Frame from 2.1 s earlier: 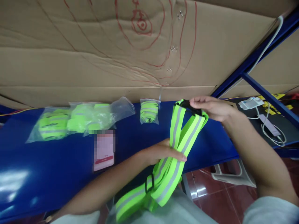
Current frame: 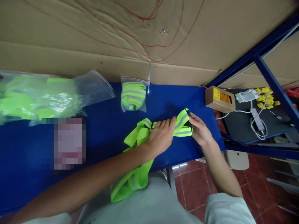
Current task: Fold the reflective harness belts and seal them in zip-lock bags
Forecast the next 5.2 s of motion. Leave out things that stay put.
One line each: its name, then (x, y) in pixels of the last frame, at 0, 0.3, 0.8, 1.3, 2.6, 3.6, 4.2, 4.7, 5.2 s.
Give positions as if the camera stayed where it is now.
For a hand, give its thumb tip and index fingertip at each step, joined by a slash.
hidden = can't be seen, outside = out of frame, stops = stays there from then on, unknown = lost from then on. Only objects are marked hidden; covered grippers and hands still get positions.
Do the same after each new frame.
neon green reflective harness belt: (146, 144) (146, 146) (148, 145) (154, 146) (160, 143) (163, 140) (163, 140) (165, 140) (167, 138)
left hand: (171, 134)/(176, 118) (176, 141)/(174, 120) (175, 138)/(178, 123) (178, 136)/(177, 120) (178, 137)/(172, 116) (171, 136)/(167, 118) (167, 114)/(166, 107) (173, 113)/(170, 108) (176, 111)/(176, 102)
right hand: (187, 118)/(186, 118) (186, 122)/(188, 122) (184, 120)/(188, 119) (184, 116)/(185, 111) (181, 114)/(180, 106) (172, 121)/(178, 112) (175, 123)/(178, 113) (177, 123)/(182, 113) (178, 124)/(183, 113)

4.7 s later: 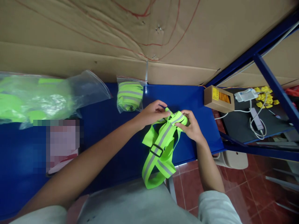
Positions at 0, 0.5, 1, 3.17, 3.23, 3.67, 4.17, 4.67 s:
neon green reflective harness belt: (163, 142) (164, 140) (163, 140) (165, 147) (164, 147) (159, 150) (166, 151) (163, 142)
left hand: (171, 114)/(168, 109) (173, 112)/(173, 103) (172, 113)/(176, 104) (169, 128)/(172, 134) (168, 128)/(172, 134) (170, 136)/(171, 135) (175, 152)/(176, 137) (172, 138)/(175, 136)
right hand: (175, 124)/(180, 114) (176, 125)/(181, 114) (173, 125)/(183, 110) (167, 133)/(162, 121) (167, 137)/(162, 121) (175, 151)/(164, 135) (174, 139)/(165, 127) (167, 127)/(159, 120)

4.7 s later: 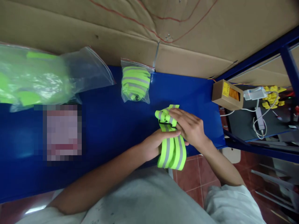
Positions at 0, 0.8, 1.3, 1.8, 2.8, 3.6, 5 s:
neon green reflective harness belt: (171, 137) (166, 139) (166, 136) (162, 127) (160, 121) (178, 111) (159, 123)
clear zip-lock bag: (87, 69) (87, 69) (87, 69) (87, 69) (87, 69) (87, 69) (113, 124)
left hand: (183, 134)/(184, 132) (174, 123)/(178, 125) (175, 130)/(175, 127) (174, 130)/(175, 122) (157, 124)/(160, 112) (135, 119)/(135, 93) (150, 134)/(150, 110)
right hand: (176, 122)/(168, 113) (175, 125)/(168, 125) (169, 131)/(165, 118) (170, 126)/(161, 111) (161, 135)/(160, 112) (176, 117)/(179, 100) (157, 129)/(152, 116)

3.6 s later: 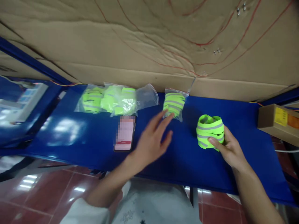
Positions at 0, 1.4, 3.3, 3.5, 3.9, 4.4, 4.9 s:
neon green reflective harness belt: (210, 131) (190, 140) (159, 169) (153, 159) (142, 168) (139, 172) (133, 174)
clear zip-lock bag: (145, 98) (156, 133) (163, 167) (154, 156) (144, 165) (141, 168) (135, 170)
left hand: (173, 132)/(176, 113) (181, 148)/(184, 127) (169, 170)/(154, 125) (142, 169)/(138, 136) (125, 158)/(140, 157) (114, 164)/(121, 160) (116, 167)/(118, 161)
right hand: (208, 138)/(211, 121) (187, 144)/(184, 132) unknown

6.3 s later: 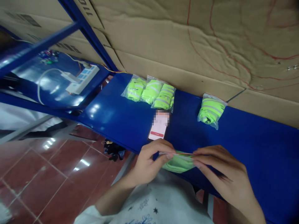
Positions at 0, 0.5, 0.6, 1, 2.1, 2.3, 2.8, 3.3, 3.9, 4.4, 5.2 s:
neon green reflective harness belt: (178, 163) (176, 163) (175, 162) (175, 162) (171, 160) (171, 160) (171, 160) (171, 162) (173, 168) (175, 165) (179, 167)
clear zip-lock bag: (178, 161) (177, 160) (176, 160) (175, 160) (171, 157) (172, 157) (172, 158) (171, 159) (173, 166) (175, 164) (179, 166)
left hand: (172, 157)/(176, 157) (167, 147)/(169, 148) (168, 149)/(169, 146) (174, 147)/(173, 149) (167, 149)/(167, 147) (167, 151)/(167, 148) (169, 150)/(169, 149) (170, 152)/(170, 150) (175, 161)/(177, 157) (168, 158)/(172, 156) (171, 162)/(181, 159)
right hand: (197, 166)/(193, 164) (199, 153)/(199, 142) (195, 153)/(194, 147) (192, 153)/(191, 154) (188, 150)/(189, 151) (188, 150)/(189, 151) (184, 151)/(185, 153) (182, 152)/(182, 152) (180, 161)/(178, 161) (188, 161)/(185, 161) (192, 166)/(184, 162)

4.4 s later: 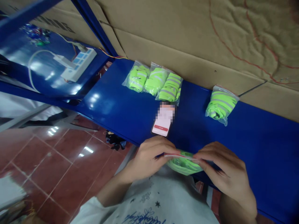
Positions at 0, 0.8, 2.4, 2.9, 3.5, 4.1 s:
neon green reflective harness belt: (184, 164) (186, 166) (220, 169) (210, 150) (209, 140) (194, 95)
clear zip-lock bag: (184, 162) (186, 164) (223, 169) (212, 147) (211, 136) (195, 93)
left hand: (176, 156)/(181, 155) (180, 160)/(191, 157) (199, 194)/(198, 147) (191, 153)/(193, 143) (192, 152)/(192, 129) (144, 137)/(148, 130)
right hand: (197, 160)/(195, 161) (201, 165)/(194, 161) unknown

